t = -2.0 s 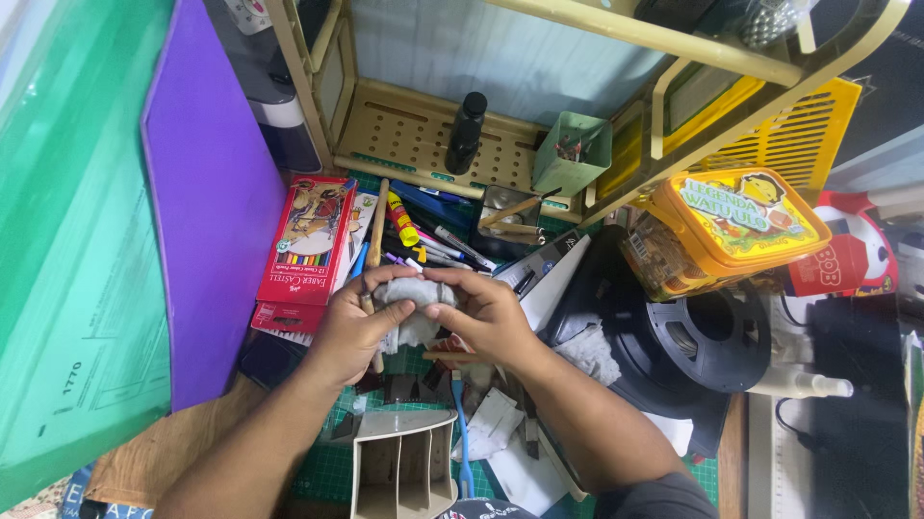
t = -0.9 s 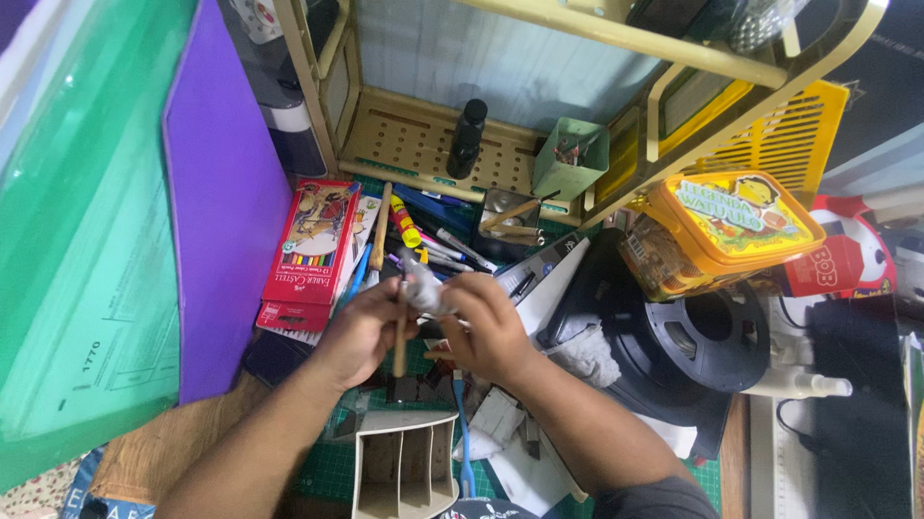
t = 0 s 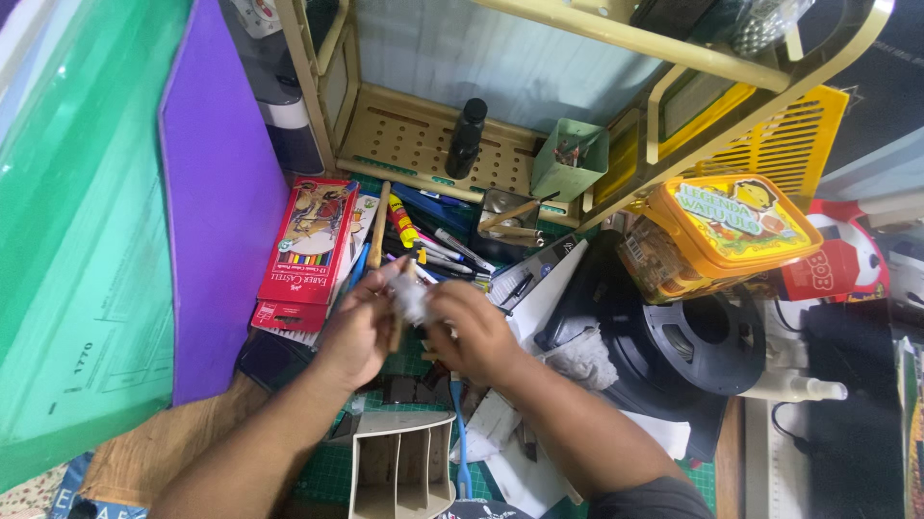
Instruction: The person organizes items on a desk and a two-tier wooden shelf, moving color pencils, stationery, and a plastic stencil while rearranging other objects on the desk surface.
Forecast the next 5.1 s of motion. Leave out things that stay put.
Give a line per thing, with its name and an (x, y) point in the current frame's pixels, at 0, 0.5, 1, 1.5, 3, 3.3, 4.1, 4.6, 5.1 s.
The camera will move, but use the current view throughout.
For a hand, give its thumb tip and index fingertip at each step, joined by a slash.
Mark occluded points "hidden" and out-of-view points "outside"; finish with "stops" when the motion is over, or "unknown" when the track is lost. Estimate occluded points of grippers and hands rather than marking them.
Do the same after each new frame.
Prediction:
crumpled grey-white wipe: (410, 298) (435, 264) (437, 265) (449, 262) (426, 305) (423, 308) (496, 234) (519, 246) (496, 264)
wooden-handled carving tool: (400, 310) (426, 300) (432, 289) (432, 287) (439, 274) (437, 283) (492, 231) (507, 216) (507, 216)
left hand: (393, 292)/(402, 267) (425, 304)/(431, 267) (432, 318)/(436, 284) (425, 313)/(434, 270) (426, 333)/(429, 280) (421, 334)/(425, 288) (395, 276)/(385, 249) (386, 268)/(383, 266) (418, 289)/(412, 290)
right hand: (431, 318)/(431, 304) (446, 285)/(454, 261) (451, 292)/(452, 269) (457, 287)/(461, 258) (440, 331)/(425, 304) (438, 347)/(432, 319) (486, 274)/(485, 233) (506, 268)/(503, 231) (475, 322)/(465, 306)

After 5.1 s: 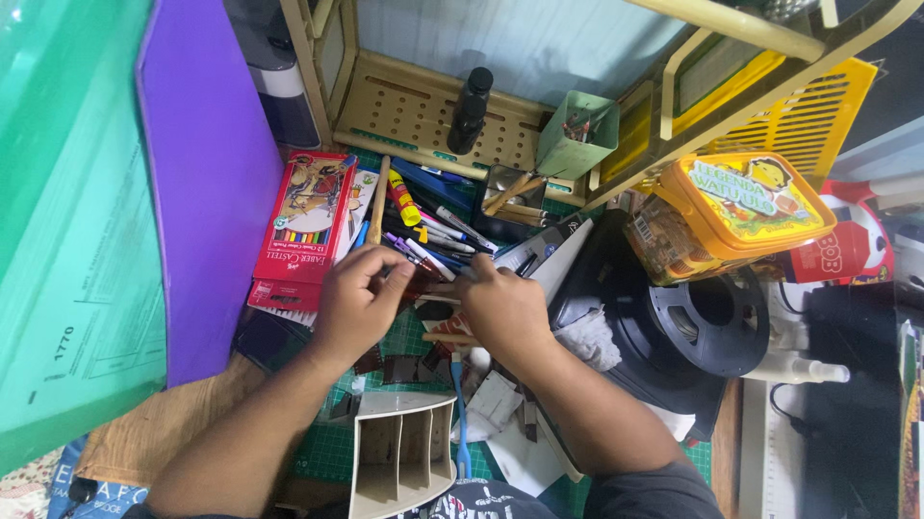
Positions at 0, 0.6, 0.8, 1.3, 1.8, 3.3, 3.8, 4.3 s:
crumpled grey-white wipe: (495, 241) (464, 266) (495, 276) (442, 266) (419, 282) (461, 245) (431, 268) (446, 272)
wooden-handled carving tool with curved blade: (437, 294) (427, 287) (413, 254) (423, 281) (429, 264) (429, 284) (439, 263) (436, 257)
left hand: (413, 266)/(406, 268) (432, 300)/(426, 255) (408, 275)/(413, 282) (425, 302)/(433, 280) (424, 308)/(439, 293) (427, 298)/(427, 288) (427, 292)/(424, 281) (420, 294)/(429, 285)
right hand: (472, 301)/(462, 285) (471, 297)/(457, 267) (478, 286)/(494, 256) (451, 290)/(448, 271) (429, 322)/(425, 286) (467, 274)/(458, 249) (443, 295)/(432, 265) (427, 315)/(445, 256)

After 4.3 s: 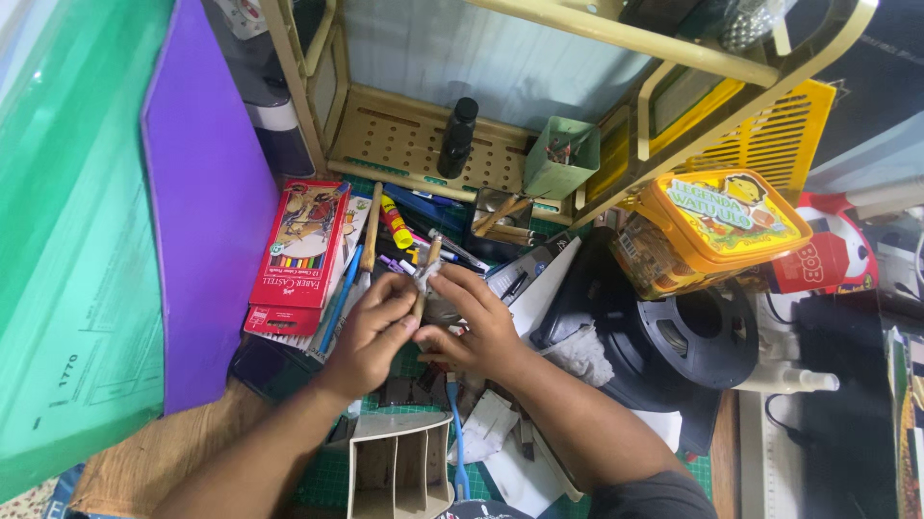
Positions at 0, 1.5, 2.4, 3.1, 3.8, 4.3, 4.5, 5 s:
crumpled grey-white wipe: (437, 296) (445, 283) (432, 277) (441, 281) (429, 307) (437, 275) (439, 270) (433, 283)
wooden-handled carving tool with curved blade: (426, 281) (370, 268) (376, 285) (382, 276) (382, 284) (396, 312) (390, 296) (376, 292)
left hand: (413, 317)/(422, 308) (363, 271)/(358, 260) (379, 291)/(375, 282) (353, 273)/(356, 266) (375, 284)/(374, 277) (420, 318)/(410, 311) (407, 307)/(398, 294) (377, 293)/(377, 288)
right hand: (420, 337)/(436, 280) (451, 304)/(446, 274) (438, 309)/(431, 283) (450, 288)/(450, 273) (443, 293)/(432, 292) (414, 336)/(426, 289) (443, 295)/(435, 264) (432, 310)/(427, 281)

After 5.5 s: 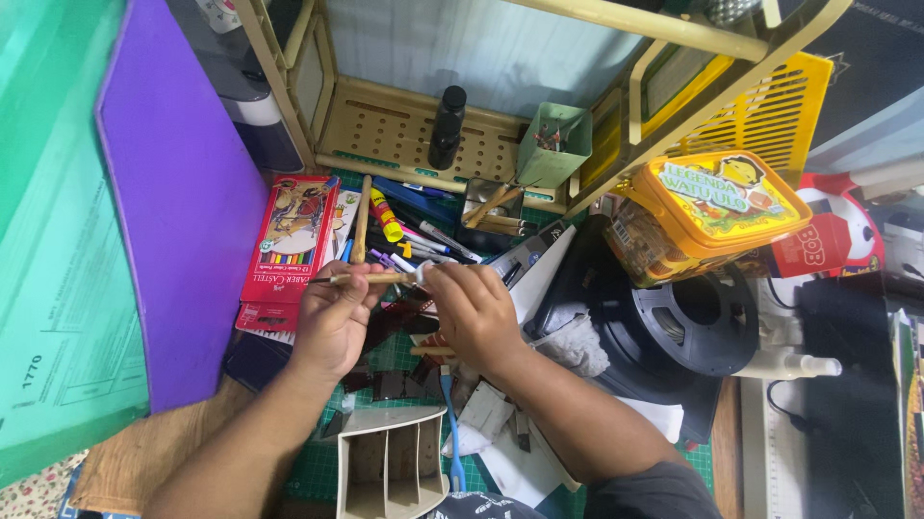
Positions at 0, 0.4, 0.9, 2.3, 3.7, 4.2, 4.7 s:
crumpled grey-white wipe: (424, 271) hidden hidden (487, 257) (492, 269) (510, 255) (405, 288)
wooden-handled carving tool with curved blade: (367, 278) (372, 285) (413, 300) (515, 238) (473, 190) stops
wooden-handled carving tool: (433, 350) (433, 350) (433, 350) (433, 350) (441, 317) (411, 274) (437, 297)
left hand: (360, 279)/(361, 273) (382, 288)/(370, 280) (417, 323)/(417, 291) (383, 284)/(393, 263) (422, 337)/(415, 327) (397, 293)/(393, 294) (423, 322)/(422, 328)
right hand: (432, 288)/(429, 268) (441, 294)/(449, 292) (415, 311)/(422, 288) (506, 238)/(520, 228) (498, 265)/(507, 249) (499, 269)/(536, 275) (411, 315)/(406, 293)

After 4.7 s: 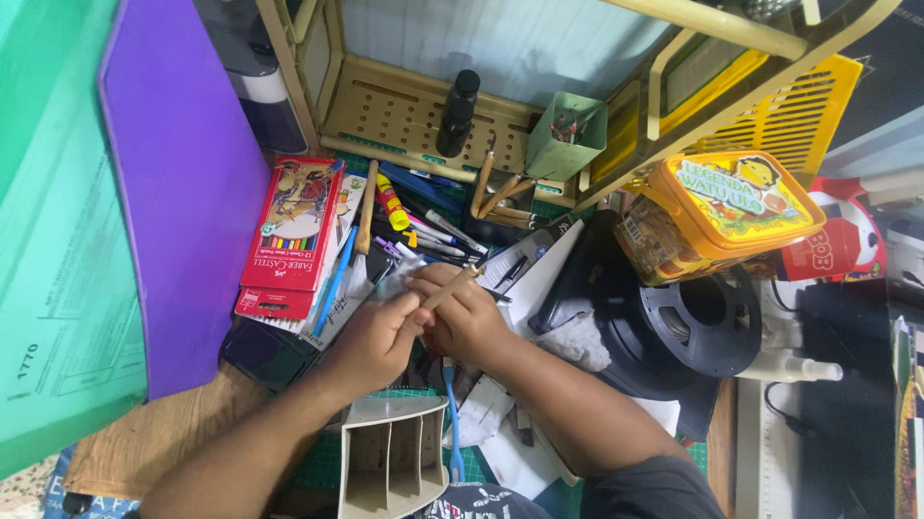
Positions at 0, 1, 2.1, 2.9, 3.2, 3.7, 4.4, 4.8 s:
crumpled grey-white wipe: (410, 277) (445, 252) (413, 267) (459, 255) (484, 249) (436, 269) (417, 272) (449, 252)
wooden-handled carving tool: (446, 290) (425, 281) (422, 278) (440, 270) (429, 257) (435, 258) (432, 250) (432, 281)
left hand: (427, 312)/(425, 318) (421, 305)/(416, 306) (422, 326)/(404, 300) (412, 290)/(410, 286) (410, 286)/(421, 276) (417, 294)/(431, 301) (412, 293)/(418, 310) (418, 309)/(423, 329)
right hand: (414, 305)/(411, 282) (450, 281)/(431, 255) (420, 318)/(419, 272) (467, 264)/(475, 243) (495, 251)/(512, 232) (432, 294)/(442, 269) (426, 304)/(411, 281) (467, 272)/(443, 246)

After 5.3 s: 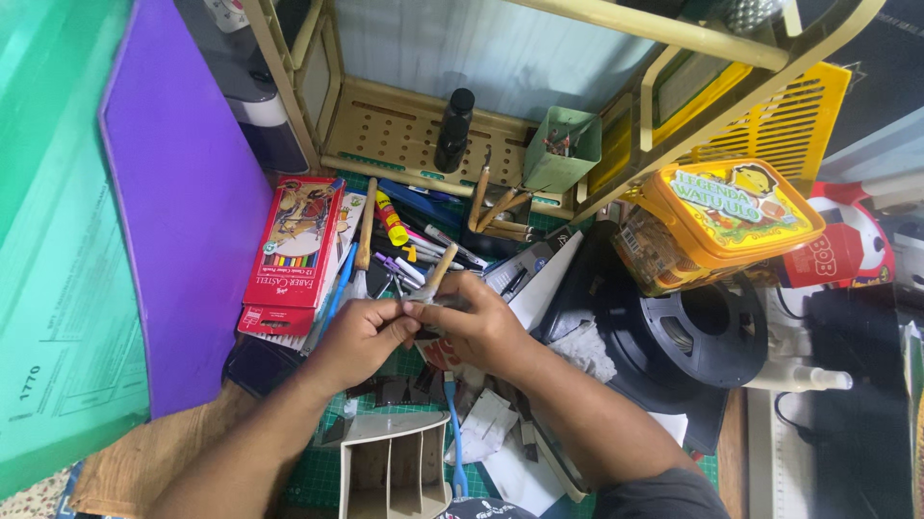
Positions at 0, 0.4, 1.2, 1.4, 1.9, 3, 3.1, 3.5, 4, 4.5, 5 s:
crumpled grey-white wipe: (423, 296) (465, 263) (458, 268) (459, 260) (409, 295) (452, 263) (433, 285) (476, 240) (460, 277) (460, 281) (466, 294)
wooden-handled carving tool: (436, 275) (436, 301) (439, 300) (438, 300) (433, 272) (437, 302) (443, 276) (450, 290) (441, 288) stops
left hand: (417, 323)/(422, 328) (431, 332)/(429, 328) (426, 319)/(435, 332) (424, 319)/(439, 334) (421, 330)/(429, 328) (426, 328)/(429, 340) (423, 324)/(434, 331) (430, 330)/(435, 346) (428, 315)/(422, 305) (421, 307)/(417, 290) (423, 309)/(418, 298)
right hand: (432, 325)/(409, 307) (469, 279)/(460, 266) (473, 271)/(461, 263) (463, 281)/(459, 269) (429, 328)/(409, 305) (456, 286)/(448, 271) (433, 308)/(424, 299) (484, 258)/(482, 242) (465, 273)/(463, 247) (463, 270)/(462, 251) (478, 275)/(483, 272)

